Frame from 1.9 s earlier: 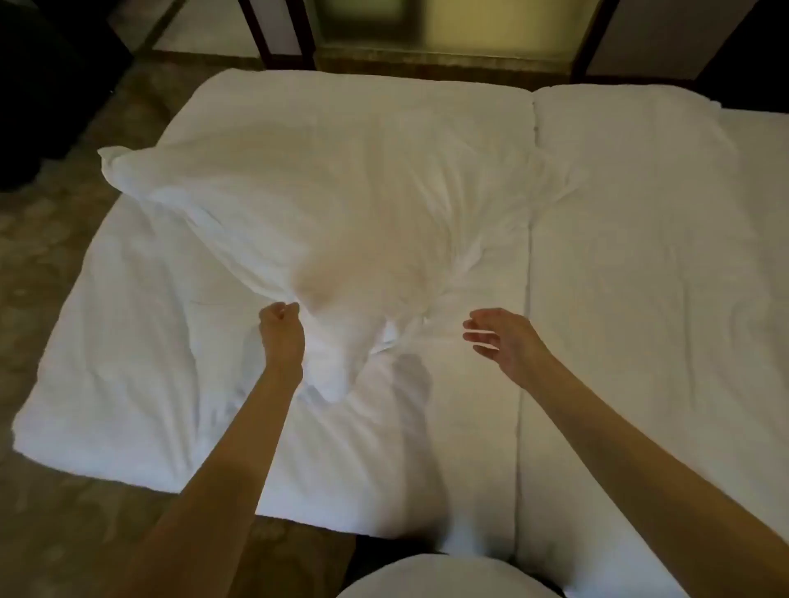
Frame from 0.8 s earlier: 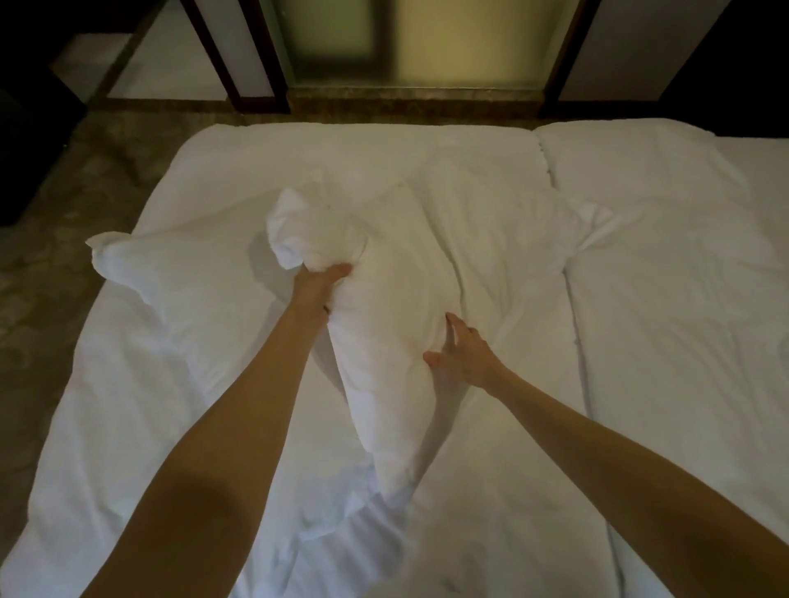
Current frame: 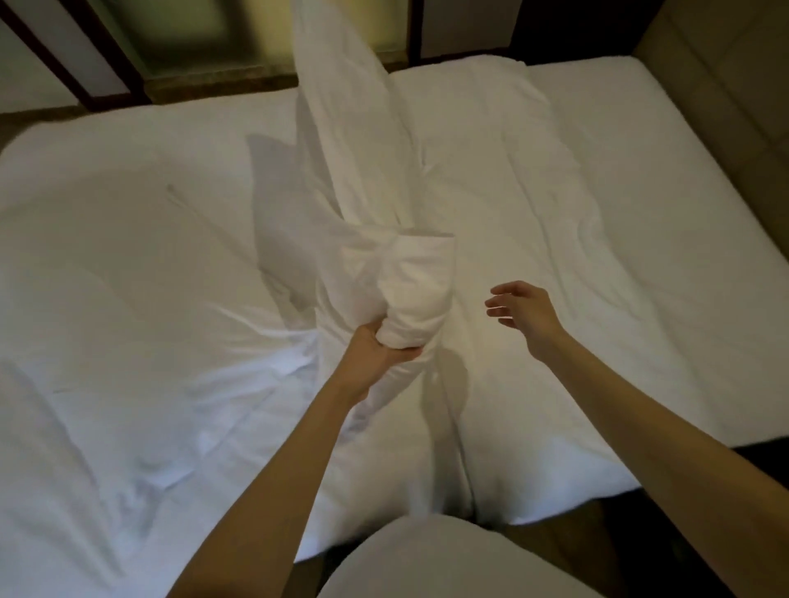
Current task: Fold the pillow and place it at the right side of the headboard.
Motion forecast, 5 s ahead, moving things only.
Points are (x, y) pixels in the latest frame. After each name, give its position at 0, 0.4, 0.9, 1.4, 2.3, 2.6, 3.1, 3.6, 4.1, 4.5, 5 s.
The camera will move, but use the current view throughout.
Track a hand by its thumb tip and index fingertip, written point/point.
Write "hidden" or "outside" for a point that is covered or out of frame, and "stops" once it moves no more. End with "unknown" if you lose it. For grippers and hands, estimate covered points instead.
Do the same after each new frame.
thin white pillow: (370, 222) (464, 252) (479, 285) (467, 270) (659, 262) (756, 191) (624, 276) (598, 251) (625, 219) (695, 95) outside
left hand: (423, 349)/(410, 317) (511, 405)/(502, 360) (406, 339)/(393, 321) (408, 279)/(368, 280) (615, 229)/(614, 238) (733, 148)/(714, 154) (594, 269)/(552, 273) (574, 217)/(529, 231) (614, 167)/(602, 160) (669, 41)/(638, 42) outside
right hand: (500, 304)/(491, 296) (591, 332)/(583, 325) (549, 331)/(571, 331) (527, 288)/(530, 312) (736, 217)/(775, 233) outside (726, 271)/(739, 272) (687, 226)/(699, 234) (708, 181)/(702, 173) outside outside

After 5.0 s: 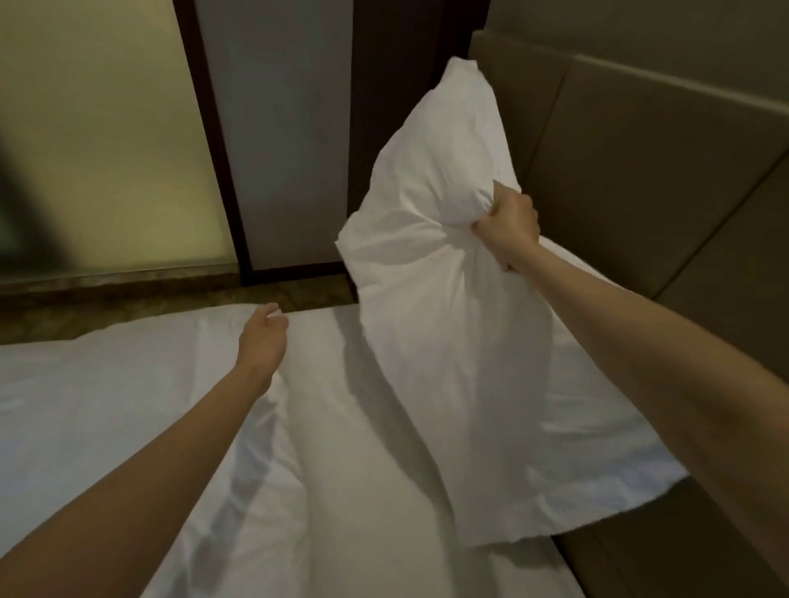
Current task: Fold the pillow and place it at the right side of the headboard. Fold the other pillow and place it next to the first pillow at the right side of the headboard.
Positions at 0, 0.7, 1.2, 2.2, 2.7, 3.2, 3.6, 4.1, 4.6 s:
thin white pillow: (475, 327) (466, 352) (479, 355) (520, 393) (465, 308) stops
left hand: (280, 317)/(276, 302) (328, 353)/(338, 346) (317, 366)/(336, 364) (387, 405)/(412, 405) outside outside unknown
right hand: (488, 216)/(485, 197) (483, 314)/(478, 297) (529, 340)/(528, 321) (598, 400)/(575, 376) (524, 589)/(492, 583) outside unknown

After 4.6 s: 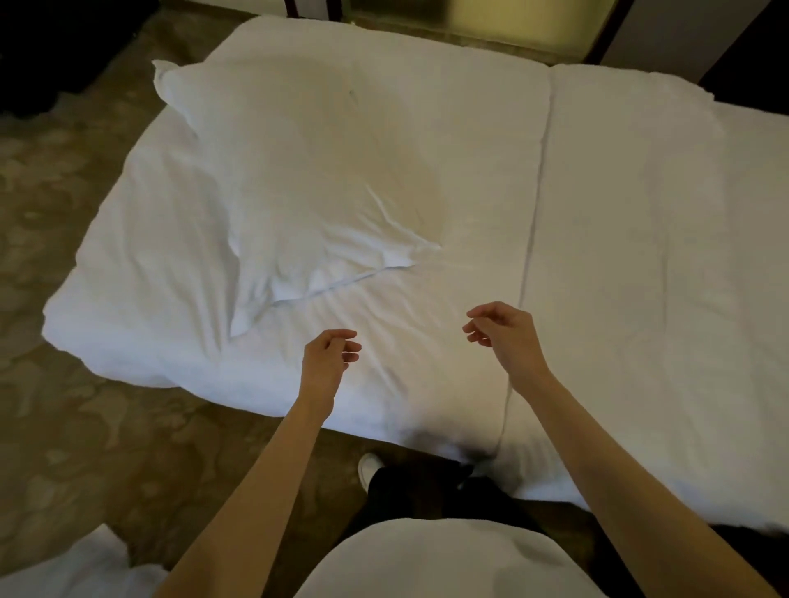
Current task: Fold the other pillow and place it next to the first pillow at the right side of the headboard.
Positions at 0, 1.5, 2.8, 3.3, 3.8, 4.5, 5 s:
plump white pillow: (302, 185) (289, 171) (397, 265) (594, 283) (600, 326) (603, 310) (623, 313)
left hand: (338, 342)/(359, 337) (229, 150)/(217, 179) (307, 221)/(312, 235) (503, 205)/(500, 216) (528, 259)/(516, 275) (567, 238)/(522, 246) (582, 245)/(573, 264)
right hand: (480, 325)/(469, 319) (345, 128)/(370, 144) (479, 231)/(486, 252) (727, 262)/(729, 299) (732, 317)/(714, 342) (704, 293)/(692, 325) (725, 291)/(700, 311)

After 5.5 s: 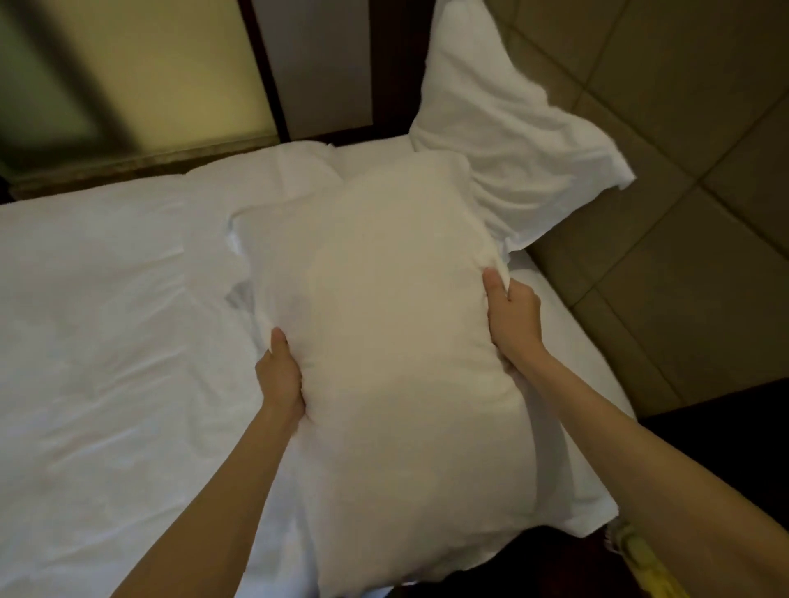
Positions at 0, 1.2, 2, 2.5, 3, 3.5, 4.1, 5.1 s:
thin white pillow: (505, 136) (505, 136) (505, 136) (505, 136) (505, 136) (505, 136) (505, 136) (476, 114)
plump white pillow: (401, 358) (570, 354) (583, 346) (580, 349) (575, 338) stops
left hand: (280, 332)/(295, 334) (442, 302)/(447, 303) (480, 284)/(493, 288) (486, 291)/(500, 296) (421, 283)/(436, 285) (385, 244)/(401, 246) (431, 202)/(430, 202) (414, 181)/(415, 187)
right hand: (490, 270)/(492, 308) (618, 327)/(667, 295) (746, 271)/(738, 259) (661, 311)/(681, 294) (603, 273)/(595, 269) (561, 216)/(553, 214) (539, 147)/(546, 129) (535, 96)/(529, 101)

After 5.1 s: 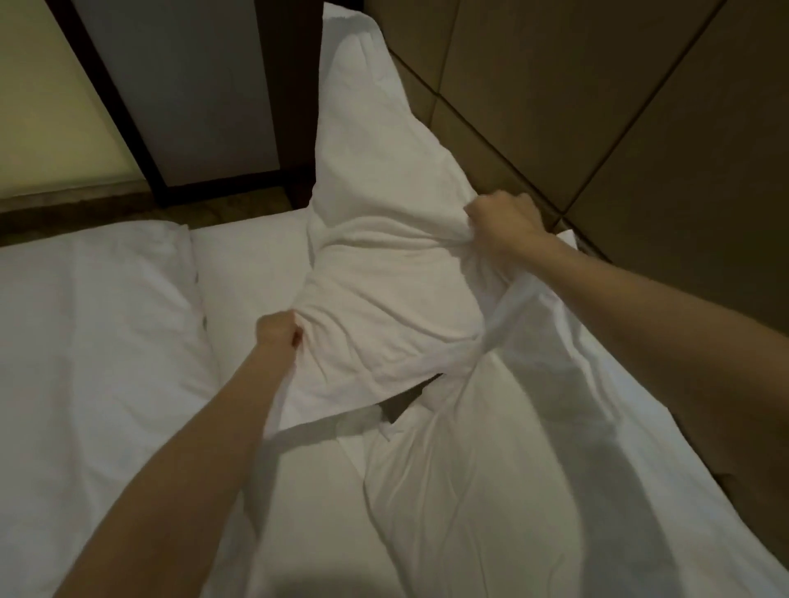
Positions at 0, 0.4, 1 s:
thin white pillow: (388, 234) (398, 254) (416, 271)
left hand: (297, 322)/(302, 324) (346, 368)/(352, 367) (332, 376)/(352, 373)
right hand: (482, 220)/(472, 221) (462, 209)/(439, 207) (506, 351)/(500, 328)

